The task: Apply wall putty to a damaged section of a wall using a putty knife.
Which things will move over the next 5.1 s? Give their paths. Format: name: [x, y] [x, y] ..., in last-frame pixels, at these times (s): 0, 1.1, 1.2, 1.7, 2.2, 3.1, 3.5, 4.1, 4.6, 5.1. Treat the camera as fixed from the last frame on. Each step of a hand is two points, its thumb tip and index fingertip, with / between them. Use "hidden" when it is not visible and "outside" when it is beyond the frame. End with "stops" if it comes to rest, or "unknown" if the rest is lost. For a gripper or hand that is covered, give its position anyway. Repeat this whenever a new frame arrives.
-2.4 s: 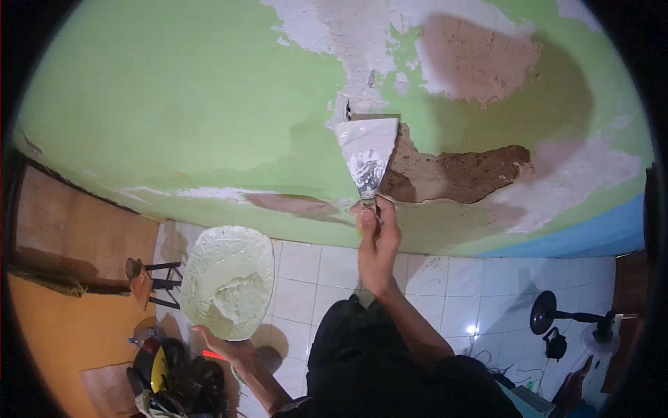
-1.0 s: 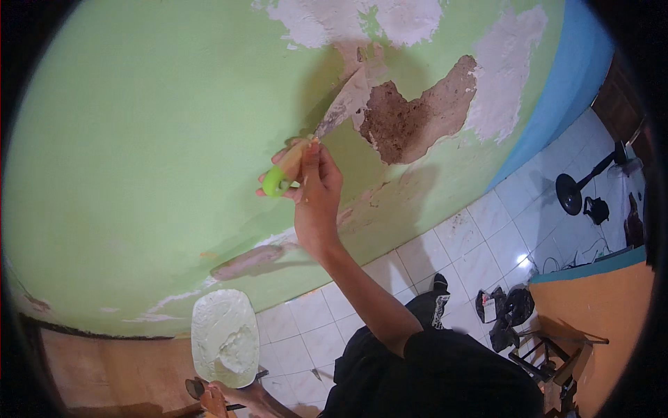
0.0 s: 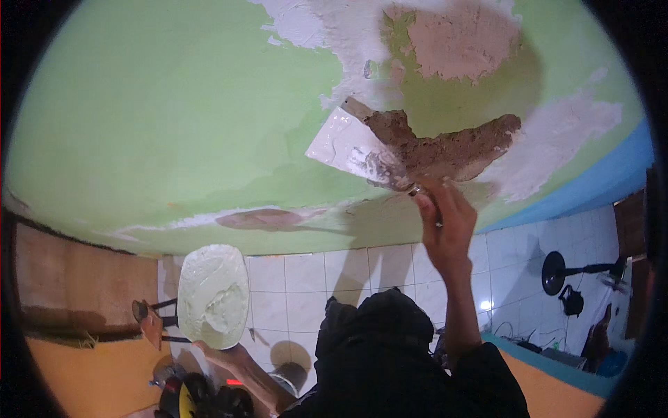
putty knife with yellow-green handle: [382, 167] [350, 137] [348, 135] [314, 192] [331, 196] [274, 254] [277, 251] [258, 253] [254, 266] [272, 263]
white plate of wall putty: [213, 296] [221, 291] [220, 292] [220, 293] [220, 291] [242, 291] [252, 289] [244, 290] [253, 293] [263, 286]
left hand: [190, 339]/[196, 319] [190, 332]/[199, 310] [189, 333]/[197, 310] [191, 331]/[198, 310] [187, 328]/[196, 306] [194, 333]/[211, 313] [200, 330]/[219, 312] [194, 321]/[220, 302] [202, 316]/[232, 294] [211, 312]/[243, 286]
right hand: [420, 194]/[421, 178] [410, 168]/[403, 150] [400, 167]/[394, 149] [353, 215]/[352, 209] [372, 226]/[373, 214] [292, 260]/[296, 244] [292, 253]/[294, 237] [272, 247]/[276, 233] [264, 263]/[268, 248] [288, 262]/[291, 248]

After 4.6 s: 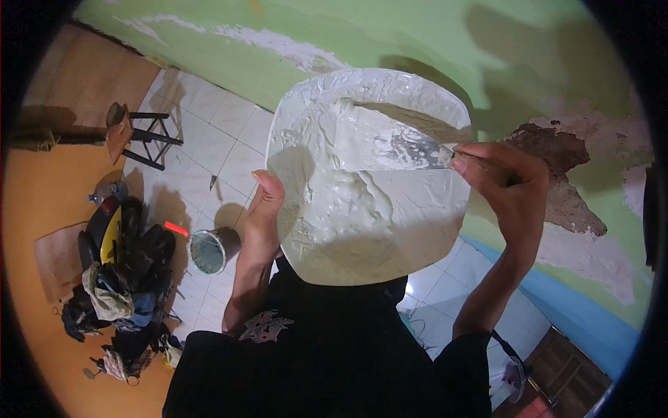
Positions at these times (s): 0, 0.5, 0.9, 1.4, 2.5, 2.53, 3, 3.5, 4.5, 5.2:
putty knife with yellow-green handle: [420, 150] [435, 164] [418, 186] [431, 182] [592, 172] [593, 173] [597, 214] [584, 193] [574, 167] [584, 173]
white plate of wall putty: [367, 177] [385, 174] [383, 161] [411, 168] [377, 152] [378, 152] [368, 148] [347, 136] hidden [286, 104]
left hand: [254, 165]/[305, 150] [282, 166]/[328, 149] [279, 165]/[333, 145] [312, 173]/[355, 150] [283, 155]/[317, 140] [283, 155]/[317, 141] [277, 158]/[308, 140] [269, 138]/[296, 119] unknown
right hand: [458, 167]/[465, 151] [470, 184]/[475, 170] [453, 219]/[463, 198] [453, 225]/[465, 203] [602, 215]/[588, 214] [604, 216]/[590, 215] [592, 259]/[593, 241] [557, 171]/[575, 195] [550, 136]/[569, 166] [560, 143]/[579, 175]

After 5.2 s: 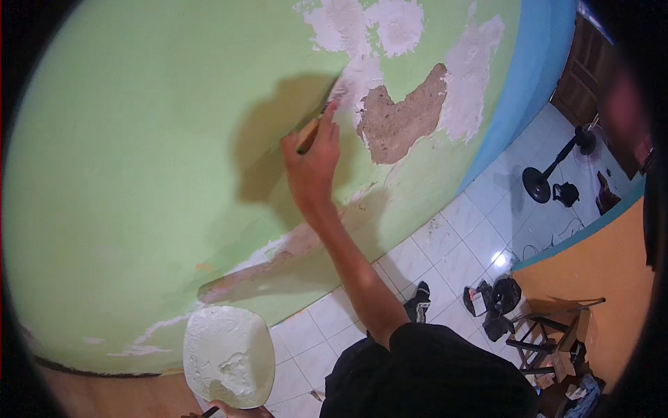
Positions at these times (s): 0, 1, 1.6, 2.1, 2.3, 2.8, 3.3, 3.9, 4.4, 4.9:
putty knife with yellow-green handle: [335, 98] [343, 101] [330, 119] [319, 114] [360, 82] [350, 111] [363, 102] [357, 208] [337, 153] [345, 142]
white plate of wall putty: [229, 356] [228, 360] [230, 361] [236, 362] [241, 357] [241, 362] [239, 361] [286, 351] [304, 349] [295, 347]
left hand: [231, 406]/[239, 386] [232, 408]/[239, 390] [232, 409]/[237, 390] [225, 408]/[233, 389] [227, 400]/[230, 381] [223, 406]/[228, 387] [219, 408]/[225, 388] [281, 403]/[273, 384] [300, 407]/[291, 382] [290, 404]/[284, 380]
right hand: [295, 136]/[339, 104] [307, 145]/[346, 108] [299, 167]/[332, 128] [288, 173]/[322, 126] [322, 123]/[360, 90] [313, 155]/[351, 119] [317, 152]/[369, 108] [369, 251]/[368, 212] [354, 198]/[352, 159] [364, 179]/[362, 150]

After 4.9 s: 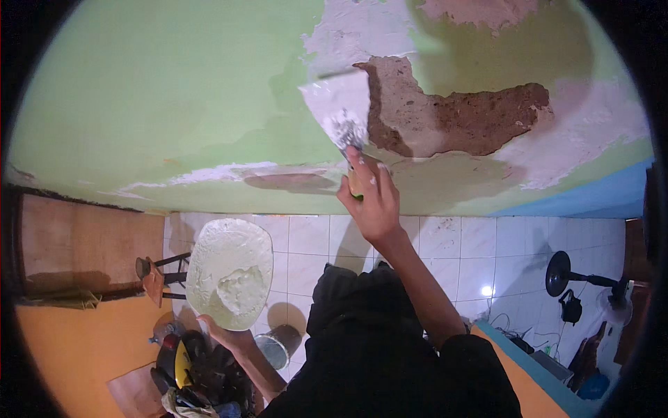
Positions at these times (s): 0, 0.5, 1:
putty knife with yellow-green handle: [349, 132] [389, 150] [352, 95]
right hand: [349, 179]/[356, 153] [382, 194]/[386, 169] [364, 155]/[358, 120]

